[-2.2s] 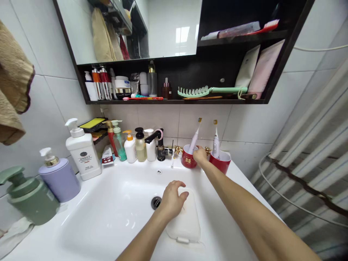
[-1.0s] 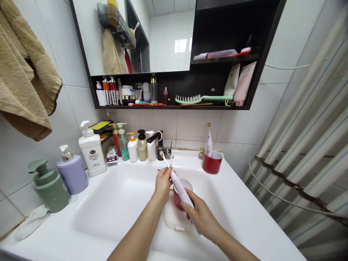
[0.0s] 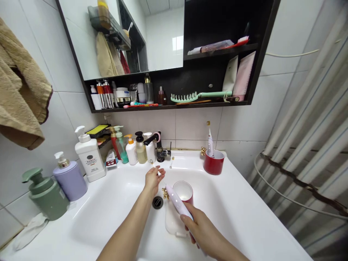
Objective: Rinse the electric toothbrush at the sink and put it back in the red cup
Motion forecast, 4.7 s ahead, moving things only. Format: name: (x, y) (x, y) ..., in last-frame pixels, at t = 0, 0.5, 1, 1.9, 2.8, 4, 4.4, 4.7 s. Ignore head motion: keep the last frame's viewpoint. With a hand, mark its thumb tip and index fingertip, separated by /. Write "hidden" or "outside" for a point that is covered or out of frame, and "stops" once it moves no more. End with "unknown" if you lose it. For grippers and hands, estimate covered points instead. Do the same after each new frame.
pink and blue electric toothbrush: (180, 207) (181, 198) (182, 198) (184, 210) (185, 209) (185, 207) (185, 207) (188, 196)
white toothbrush head with yellow bristles: (159, 173) (168, 167) (176, 162) stops
white toothbrush head with yellow bristles: (172, 162) hidden hidden (164, 163) (166, 164) (170, 164) (169, 163) (179, 154)
left hand: (159, 167)/(161, 168) (180, 163)/(179, 162) (170, 166)/(169, 167) (172, 171)/(171, 172) (173, 171)/(175, 176) (175, 172)/(177, 176) (174, 168)/(177, 176) (175, 171)/(177, 174)
right hand: (183, 213)/(176, 205) (184, 207)/(179, 199) (185, 207)/(180, 198) (182, 208)/(177, 204) (184, 208)/(178, 202) (184, 204)/(179, 206) (181, 204)/(179, 206) (186, 184)/(183, 193)

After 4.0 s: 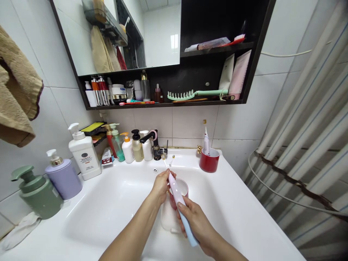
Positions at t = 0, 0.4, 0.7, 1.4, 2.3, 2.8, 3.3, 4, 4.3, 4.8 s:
red cup with gold ornament: (182, 191) (182, 191) (182, 191) (181, 202) (189, 159) stops
red cup with gold ornament: (209, 160) (209, 160) (209, 160) (209, 160) (209, 160) (209, 160) (207, 172) (206, 187) (183, 206) (177, 210)
pink and blue electric toothbrush: (180, 204) (180, 204) (183, 192) (179, 179) (191, 143) stops
pink and blue electric toothbrush with cartoon print: (206, 144) (206, 144) (206, 144) (206, 144) (206, 144) (206, 144) (211, 155) (217, 169) (190, 178) (185, 181)
white toothbrush head with yellow bristles: (165, 162) (164, 161) (175, 152) (179, 153) (197, 126) stops
white toothbrush head with yellow bristles: (205, 126) (205, 126) (205, 126) (205, 126) (205, 126) (205, 126) (214, 133) (226, 142) (196, 153) (193, 157)
left hand: (170, 169)/(173, 174) (170, 166)/(172, 174) (170, 169)/(173, 171) (177, 200)/(181, 203) (186, 156)/(187, 146) (189, 152)/(176, 136) (176, 154)/(188, 176) (182, 180)/(182, 179) (184, 187)/(182, 173) (181, 188)/(181, 179)
right hand: (178, 201)/(173, 203) (176, 201)/(174, 203) (180, 182)/(177, 190) (177, 178)/(176, 181) (192, 143)/(194, 137) (195, 153)/(199, 137) unknown

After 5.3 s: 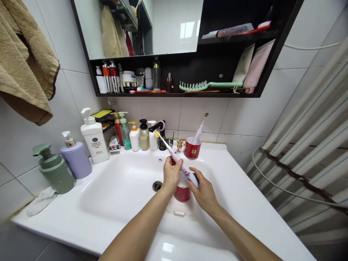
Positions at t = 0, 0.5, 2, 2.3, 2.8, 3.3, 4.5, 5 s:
red cup with gold ornament: (192, 149) (192, 149) (192, 149) (192, 149) (192, 149) (192, 149) (204, 150) (203, 150)
pink and blue electric toothbrush: (198, 135) (198, 135) (198, 135) (198, 135) (198, 135) (198, 135) (213, 133) (202, 132)
pink and blue electric toothbrush with cartoon print: (184, 168) (184, 178) (181, 184) (181, 184) (187, 178) (183, 176) (206, 163) (203, 163)
white toothbrush head with yellow bristles: (205, 119) (205, 119) (205, 119) (205, 119) (205, 119) (205, 119) (222, 119) (202, 117)
white toothbrush head with yellow bristles: (162, 139) (160, 148) (157, 152) (157, 152) (166, 147) hidden hidden hidden
left hand: (180, 158)/(178, 157) (168, 153)/(171, 154) (162, 156)/(164, 157) (162, 156)/(165, 157) (168, 154)/(166, 156) (170, 157)/(170, 155) (214, 136)/(211, 132) (205, 132)/(202, 134)
right hand: (188, 180)/(188, 169) (190, 182)/(187, 185) (188, 184)/(190, 197) (188, 185)/(191, 197) (193, 179)/(193, 191) (193, 179)/(189, 187) (217, 165)/(208, 169) (215, 165)/(207, 170)

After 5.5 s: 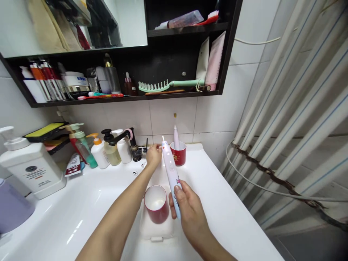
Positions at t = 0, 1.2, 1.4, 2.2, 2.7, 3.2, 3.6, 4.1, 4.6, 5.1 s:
pink and blue electric toothbrush with cartoon print: (172, 176) (138, 222) (139, 220) (143, 220) (143, 218) (144, 217) (144, 216) (144, 218) (145, 215) (146, 222)
white toothbrush head with yellow bristles: hidden (121, 181) (123, 180) (114, 174) (116, 172) (119, 171) (119, 169) (121, 168) (125, 167) (134, 166)
right hand: (176, 185)/(169, 192) (147, 222)/(148, 237) (149, 221)/(148, 236) (150, 220)/(150, 236) (150, 220)/(149, 234) (150, 220)/(150, 233) (150, 219)/(150, 231) (147, 224)/(147, 235) (151, 217)/(149, 229) (147, 208)/(146, 214)

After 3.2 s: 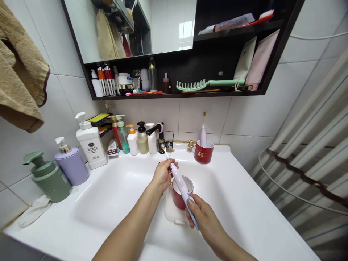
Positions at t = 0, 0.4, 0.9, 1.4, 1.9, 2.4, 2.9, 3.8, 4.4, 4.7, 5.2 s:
red cup with gold ornament: (204, 152) (204, 152) (204, 152) (204, 152) (204, 152) (204, 152) (204, 152) (202, 148) (208, 152) (206, 156) (191, 187)
red cup with gold ornament: (182, 193) (182, 193) (182, 193) (182, 193) (182, 193) (184, 200) (193, 201) (229, 160) stops
pink and blue electric toothbrush: (203, 137) (203, 137) (203, 137) (203, 137) (203, 137) (203, 137) (203, 137) (205, 136) (204, 134) (204, 141) (188, 167)
pink and blue electric toothbrush with cartoon print: (184, 193) (184, 192) (184, 193) (185, 191) (186, 195) (182, 176) (190, 174) (239, 141) (233, 140) (233, 138) (232, 141)
white toothbrush head with yellow bristles: (166, 152) (166, 151) (169, 150) (171, 149) (180, 149) (184, 147) (191, 149) (252, 123) (240, 120) stops
white toothbrush head with yellow bristles: (204, 118) (204, 118) (204, 118) (204, 118) (204, 118) (204, 118) (204, 118) (207, 118) (205, 118) (207, 120) (190, 142)
left hand: (172, 160)/(174, 161) (172, 159)/(175, 161) (174, 159)/(177, 163) (175, 157)/(179, 162) (182, 161)/(184, 164) (181, 196)/(185, 189) (192, 202)/(196, 204) (229, 153)/(231, 156) (216, 153)/(216, 145) (205, 156)/(206, 155) (186, 188)/(190, 188)
right hand: (187, 197)/(186, 208) (187, 197)/(186, 206) (185, 199)/(184, 209) (189, 195)/(186, 204) (185, 188)/(181, 194) (182, 171)/(181, 175) (190, 172)/(189, 176) (235, 144)/(235, 147) (229, 145)/(229, 144) (231, 142)/(231, 141) (195, 169)/(195, 163)

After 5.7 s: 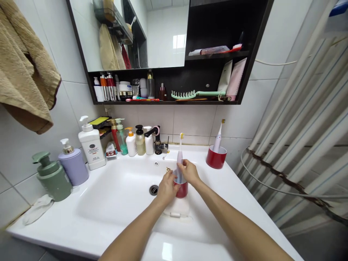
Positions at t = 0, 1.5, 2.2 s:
red cup with gold ornament: (182, 188) (181, 174) (181, 174)
pink and blue electric toothbrush: (179, 167) (175, 179) (175, 180)
white toothbrush head with yellow bristles: (181, 141) (160, 154) (160, 155)
left hand: (177, 184)/(178, 179) (165, 162)/(165, 162) (164, 163)/(164, 162)
right hand: (179, 162)/(179, 163) (177, 190)/(175, 190) (178, 191)/(176, 192)

